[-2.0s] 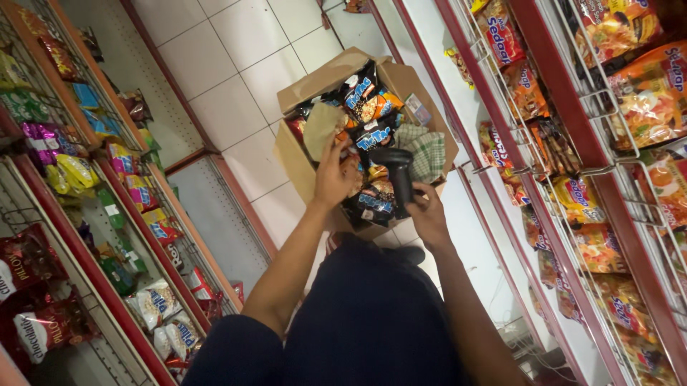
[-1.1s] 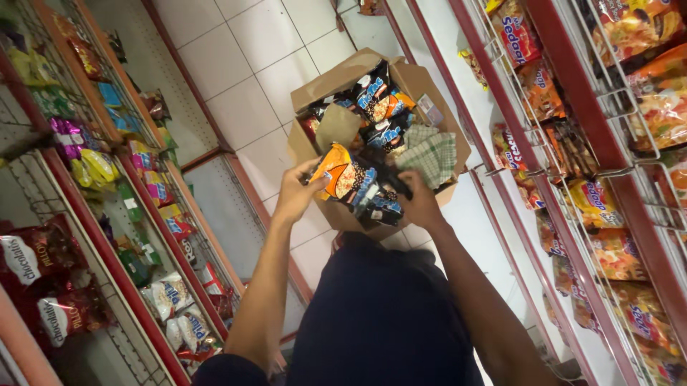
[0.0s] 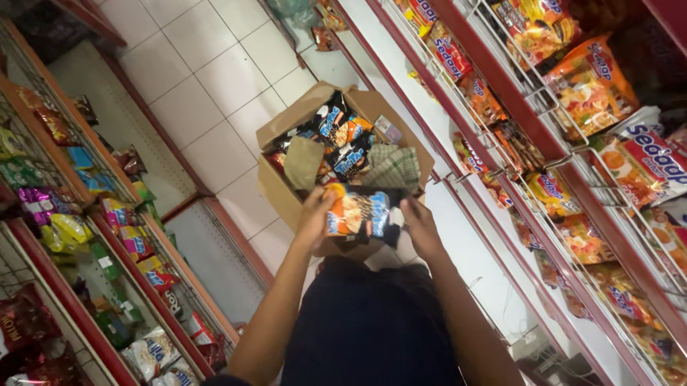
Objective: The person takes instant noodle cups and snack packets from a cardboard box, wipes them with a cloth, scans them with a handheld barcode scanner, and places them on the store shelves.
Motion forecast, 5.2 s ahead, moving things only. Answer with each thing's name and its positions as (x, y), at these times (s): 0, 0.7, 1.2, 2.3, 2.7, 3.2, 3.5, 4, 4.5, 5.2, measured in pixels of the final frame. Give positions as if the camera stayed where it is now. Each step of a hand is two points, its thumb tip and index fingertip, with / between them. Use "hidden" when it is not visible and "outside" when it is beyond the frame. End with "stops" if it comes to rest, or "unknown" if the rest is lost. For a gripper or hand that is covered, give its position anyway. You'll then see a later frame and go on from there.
black and orange TicTac snack packet: (364, 213) (356, 198) (393, 200) (296, 196) (327, 204) (339, 199) (316, 194) (285, 192) (278, 179) (359, 152)
black handheld barcode scanner: hidden hidden hidden (359, 216) hidden hidden hidden (345, 215) (358, 204) (429, 194)
green checked cloth: (391, 167) (407, 181) (439, 168) (396, 182) (398, 175) stops
left hand: (334, 192)/(335, 194) (325, 187)/(330, 185) (369, 190)/(377, 180) (322, 209)/(329, 211) (348, 223)/(363, 224) (296, 198)/(325, 195) (313, 213)/(309, 191) (309, 224)/(291, 196) (307, 206)/(276, 179) (372, 187)/(368, 173)
right hand: (404, 204)/(400, 198) (412, 204)/(434, 189) (428, 196)/(438, 172) (397, 205)/(403, 183) (356, 215)/(354, 199) (357, 205)/(360, 199) (365, 194)/(366, 188) (359, 225)/(358, 205) (387, 215)/(383, 214) (398, 207)/(406, 203)

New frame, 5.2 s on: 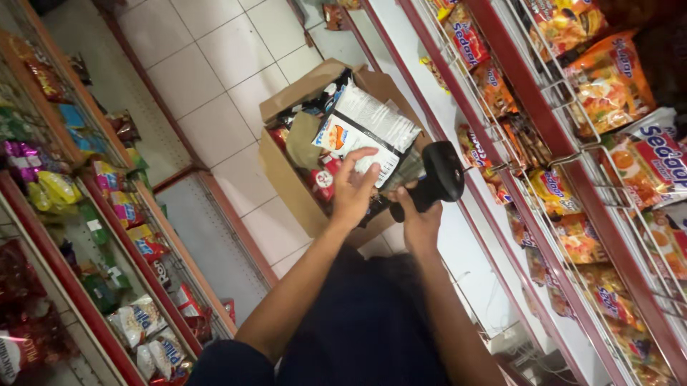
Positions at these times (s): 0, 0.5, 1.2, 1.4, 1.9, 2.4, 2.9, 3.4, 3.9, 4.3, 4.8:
black and orange TicTac snack packet: (367, 131) (384, 143) (374, 135) (367, 138) (302, 162) (368, 160) (581, 220) (676, 288) (619, 303) (615, 310) (443, 267)
black handheld barcode scanner: (434, 180) (446, 186) (416, 215) (413, 214) (368, 184) hidden hidden hidden hidden hidden hidden
left hand: (378, 169)/(375, 154) (395, 177)/(387, 149) (385, 197)/(386, 153) (378, 196)/(376, 154) (328, 203)/(315, 168) (373, 213)/(379, 168) (525, 277)/(551, 251) (647, 292)/(684, 273) (602, 312)/(643, 301) (591, 325)/(625, 301) (419, 241)/(418, 231)
right hand: (401, 191)/(409, 188) (399, 194)/(413, 189) (400, 232)/(405, 216) (398, 232)/(403, 222) (365, 200)/(379, 183) (412, 193)/(422, 180) (568, 240)/(564, 231) outside (652, 329)/(649, 323) (602, 339)/(616, 329) (463, 282)/(463, 269)

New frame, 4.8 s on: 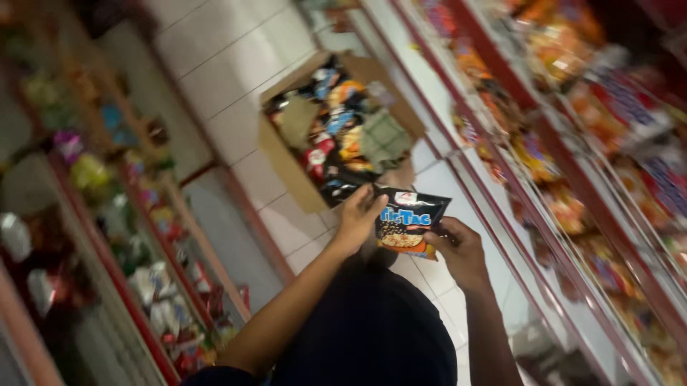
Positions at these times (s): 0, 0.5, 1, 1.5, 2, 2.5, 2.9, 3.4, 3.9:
black and orange TicTac snack packet: (408, 222) (337, 143) (344, 144) (314, 127) (252, 86) (212, 55) (203, 49) (183, 53) (157, 59)
green checked cloth: (384, 138) (384, 138) (391, 131) (364, 110) (296, 64) (246, 23) (243, 20) (219, 25) (183, 36)
open cardboard box of snacks: (341, 131) (337, 133) (343, 130) (318, 111) (257, 78) (215, 49) (214, 46) (194, 46) (159, 54)
left hand: (385, 198)/(386, 191) (308, 176)/(299, 170) (309, 176)/(288, 158) (286, 161)/(270, 146) (229, 124)/(213, 114) (193, 90)/(180, 86) (214, 98)/(195, 97) (182, 100)/(167, 98) (164, 99)/(139, 118)
right hand: (427, 236)/(428, 224) (352, 141)/(351, 138) (354, 154)/(364, 130) (324, 133)/(333, 110) (266, 91)/(274, 78) (225, 54)/(234, 48) (212, 46)/(217, 45) (195, 54)/(202, 52) (171, 64)/(172, 59)

